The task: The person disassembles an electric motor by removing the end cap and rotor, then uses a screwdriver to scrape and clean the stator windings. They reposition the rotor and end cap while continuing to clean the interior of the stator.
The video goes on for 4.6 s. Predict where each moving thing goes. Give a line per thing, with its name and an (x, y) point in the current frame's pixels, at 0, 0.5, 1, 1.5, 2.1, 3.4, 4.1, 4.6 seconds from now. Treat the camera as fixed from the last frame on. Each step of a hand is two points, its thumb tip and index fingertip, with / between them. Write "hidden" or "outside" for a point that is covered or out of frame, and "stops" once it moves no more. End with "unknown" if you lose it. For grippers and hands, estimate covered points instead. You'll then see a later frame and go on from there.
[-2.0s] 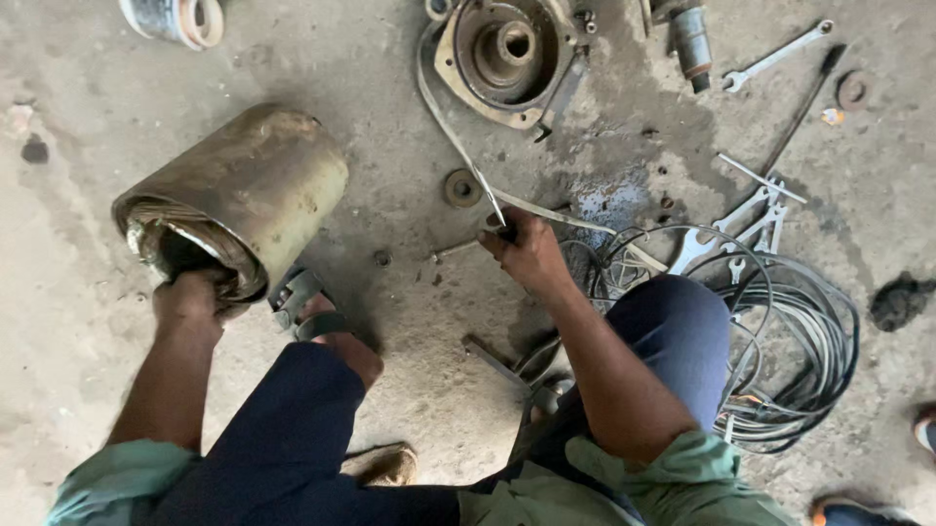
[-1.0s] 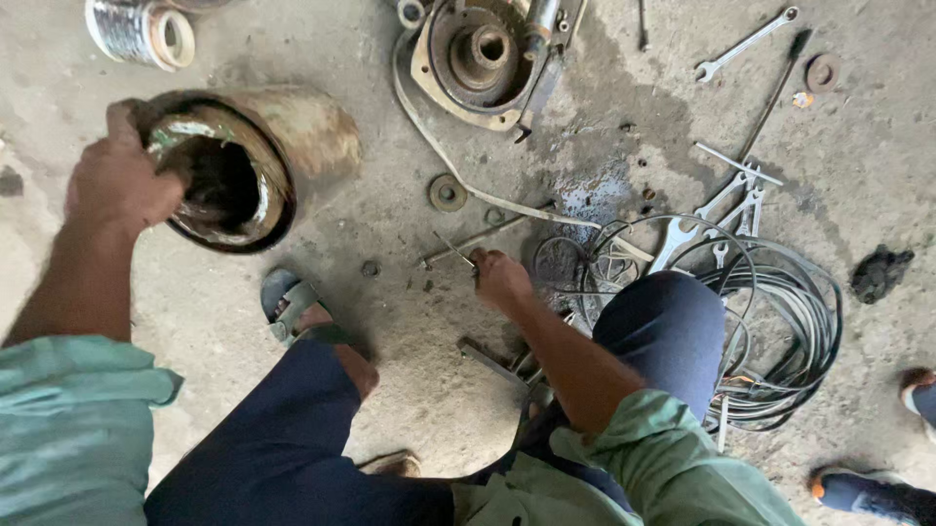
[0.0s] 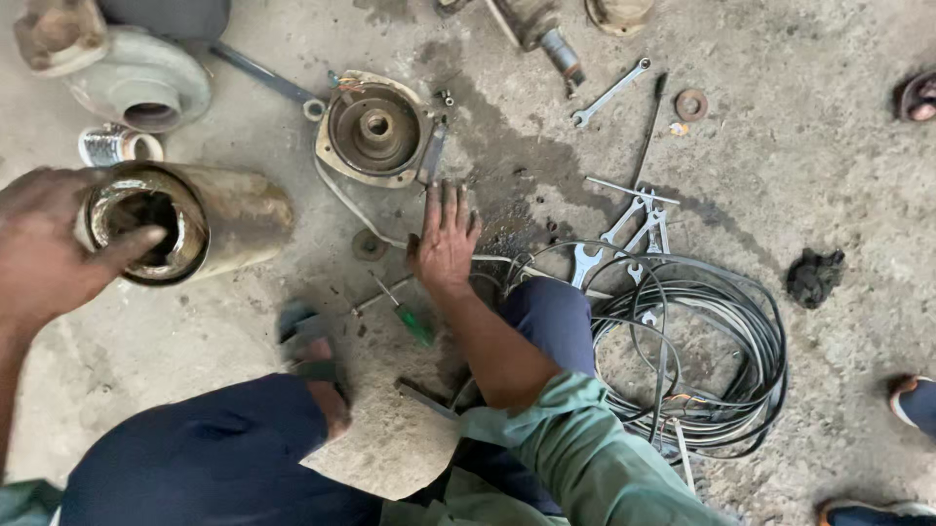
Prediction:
motor end cap with mounting bracket: (377, 129) (378, 129) (416, 134) (535, 183) (530, 170) (559, 141) (549, 83) (557, 58)
left hand: (160, 233)/(100, 179) (361, 192)/(375, 163) (401, 160)/(401, 149) (516, 202)/(526, 184) (523, 186)/(542, 171) (551, 150)/(547, 134) (528, 101)/(513, 79) (544, 63)/(523, 40)
right hand: (413, 239)/(438, 181) (582, 141)/(641, 81) (468, 220)/(507, 175) (520, 209)/(546, 235) (540, 192)/(540, 196) (600, 160)/(561, 132) (585, 115)/(560, 91) (599, 91)/(562, 65)

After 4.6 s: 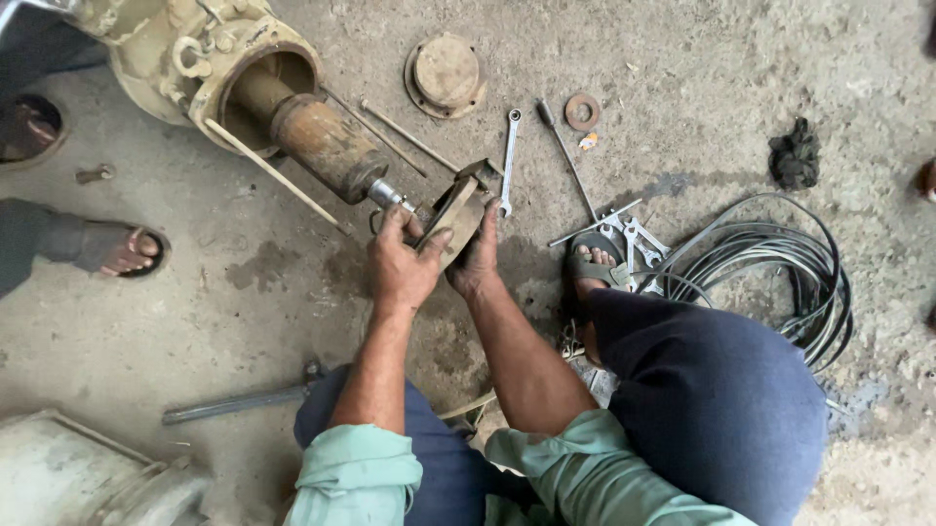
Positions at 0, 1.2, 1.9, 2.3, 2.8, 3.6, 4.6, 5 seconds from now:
motor end cap with mounting bracket: (456, 219) (427, 209) (417, 211) (413, 217) (423, 208) (429, 216) (455, 222) (481, 252)
left hand: (449, 232)/(415, 228) (420, 206)/(383, 216) (417, 213)/(374, 214) (409, 209)/(369, 208) (419, 206)/(378, 206) (421, 221)/(386, 220) (456, 240)/(424, 243) (489, 280)/(464, 264)
right hand: (507, 194)/(451, 187) (477, 183)/(417, 188) (466, 197)/(419, 199) (457, 191)/(414, 198) (461, 193)/(426, 194) (471, 198)/(433, 210) (496, 201)/(446, 213) (519, 238)/(466, 239)

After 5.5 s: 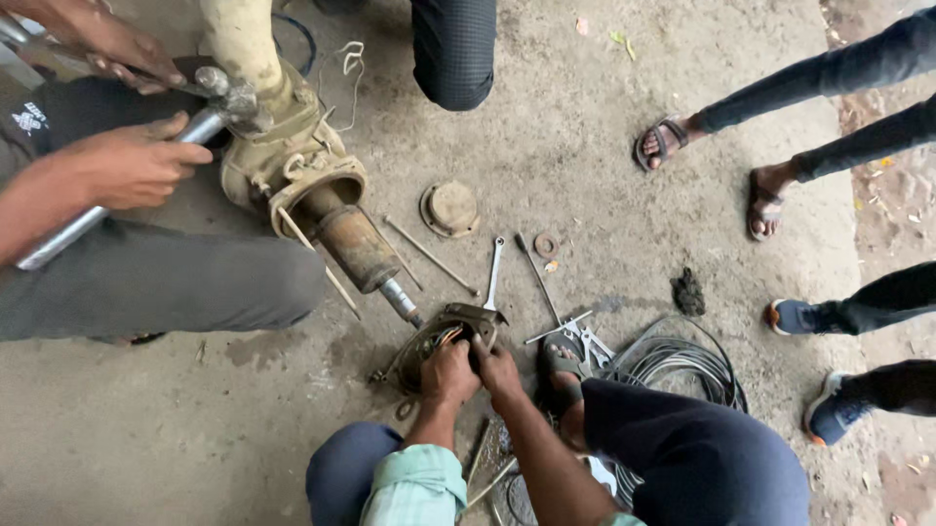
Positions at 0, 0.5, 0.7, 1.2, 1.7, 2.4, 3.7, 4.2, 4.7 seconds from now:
motor end cap with mounting bracket: (446, 339) (449, 343) (449, 342) (452, 361) (453, 369) (465, 366) stops
flat grey power cable: (490, 485) (490, 485) (490, 485) (490, 485) (490, 485) (490, 485) outside (405, 504) outside
left hand: (473, 367)/(467, 359) (478, 362)/(459, 349) (469, 361)/(457, 354) (475, 359)/(473, 365) (485, 388)/(482, 390) (483, 408)/(472, 375) (414, 474)/(385, 465) (455, 398)/(429, 383) (600, 424)/(577, 396)
right hand: (474, 333)/(480, 334) (480, 363)/(476, 356) (473, 354)/(467, 362) (489, 373)/(483, 382) (629, 473)/(672, 406) (645, 395)/(714, 339) (587, 429)/(595, 391) stops

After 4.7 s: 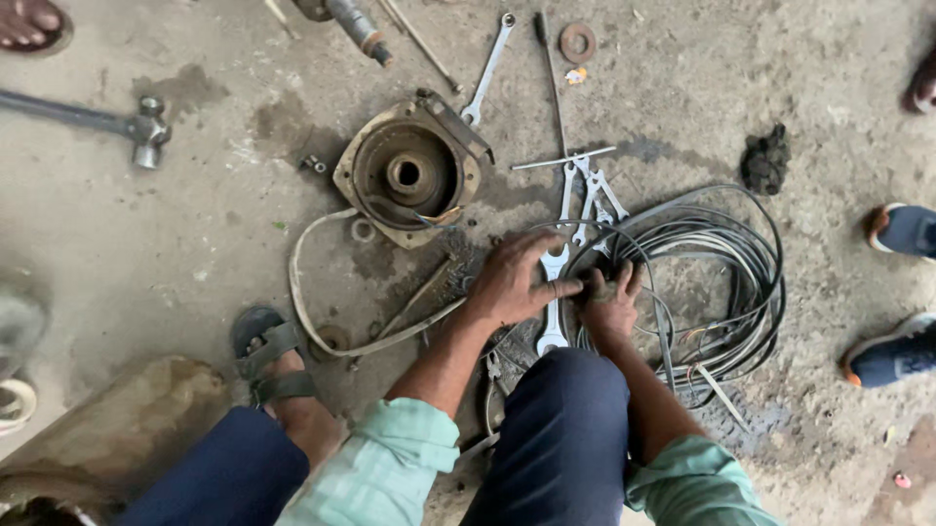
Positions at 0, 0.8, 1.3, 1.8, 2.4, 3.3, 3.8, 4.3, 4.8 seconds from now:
flat grey power cable: (319, 343) (376, 393) (408, 403) (419, 384) (417, 414) (421, 412) (428, 436) (423, 434) (435, 448)
left hand: (564, 278)/(548, 242) (405, 242)/(370, 224) (422, 253)/(388, 262) (426, 253)/(396, 265) (413, 263)/(403, 276) (398, 270)/(397, 268) (400, 276)/(400, 276) (406, 295)/(398, 283) (396, 297)/(393, 302)
right hand: (572, 298)/(590, 262) (571, 313)/(589, 262) (482, 218)/(506, 192) (428, 233)/(441, 233) (391, 205)/(402, 210) (409, 214)/(425, 241) (415, 242)/(417, 212) (423, 230)/(433, 239) (433, 229)/(442, 241)

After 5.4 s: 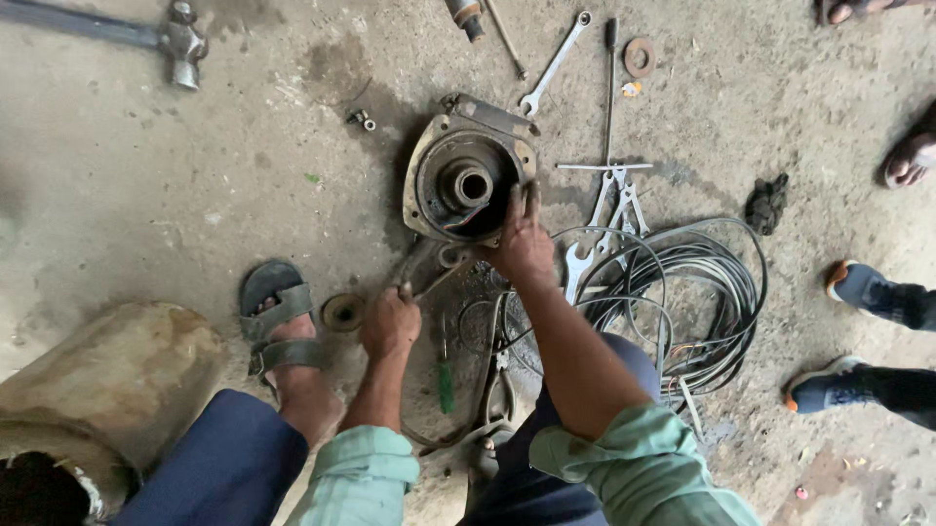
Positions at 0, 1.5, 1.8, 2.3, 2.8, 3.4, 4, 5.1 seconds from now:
flat grey power cable: (431, 443) (485, 361) (474, 358) (509, 251) (601, 202) (590, 210) (590, 214) (601, 222)
left hand: (407, 286)/(403, 303) (481, 292)/(461, 294) (501, 207)/(488, 230) (501, 159)/(493, 148) (446, 185)/(454, 191) (421, 238)/(451, 234) (395, 257)/(427, 255) (401, 253)/(431, 249)
right hand: (469, 255)/(525, 184) (504, 265)/(516, 234) (488, 351)/(495, 295) (502, 307)/(500, 303) (634, 249)/(633, 245) (632, 261)/(641, 260) (632, 251)/(633, 259) (637, 250)/(634, 266)

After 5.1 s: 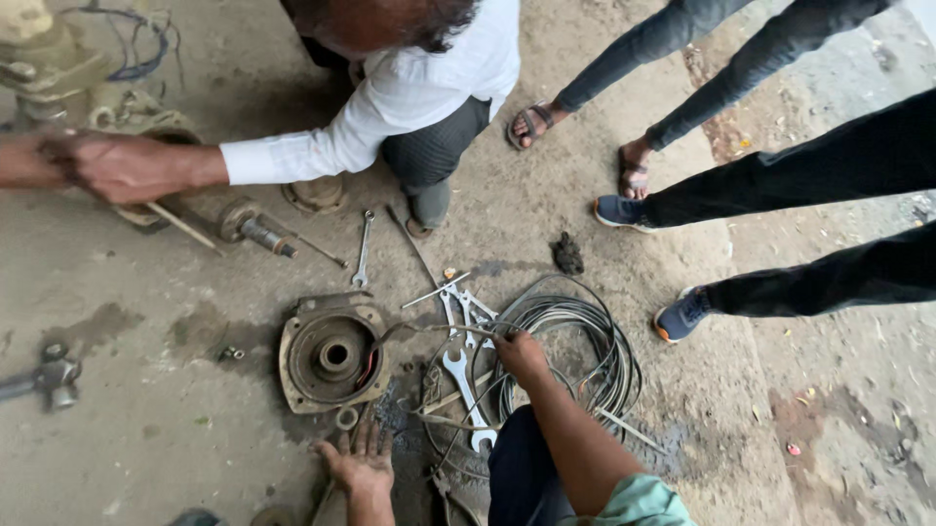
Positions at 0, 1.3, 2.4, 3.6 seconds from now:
left hand: (312, 442)/(344, 426) (330, 421)/(359, 404) (348, 330)/(366, 306) (371, 396)/(368, 382)

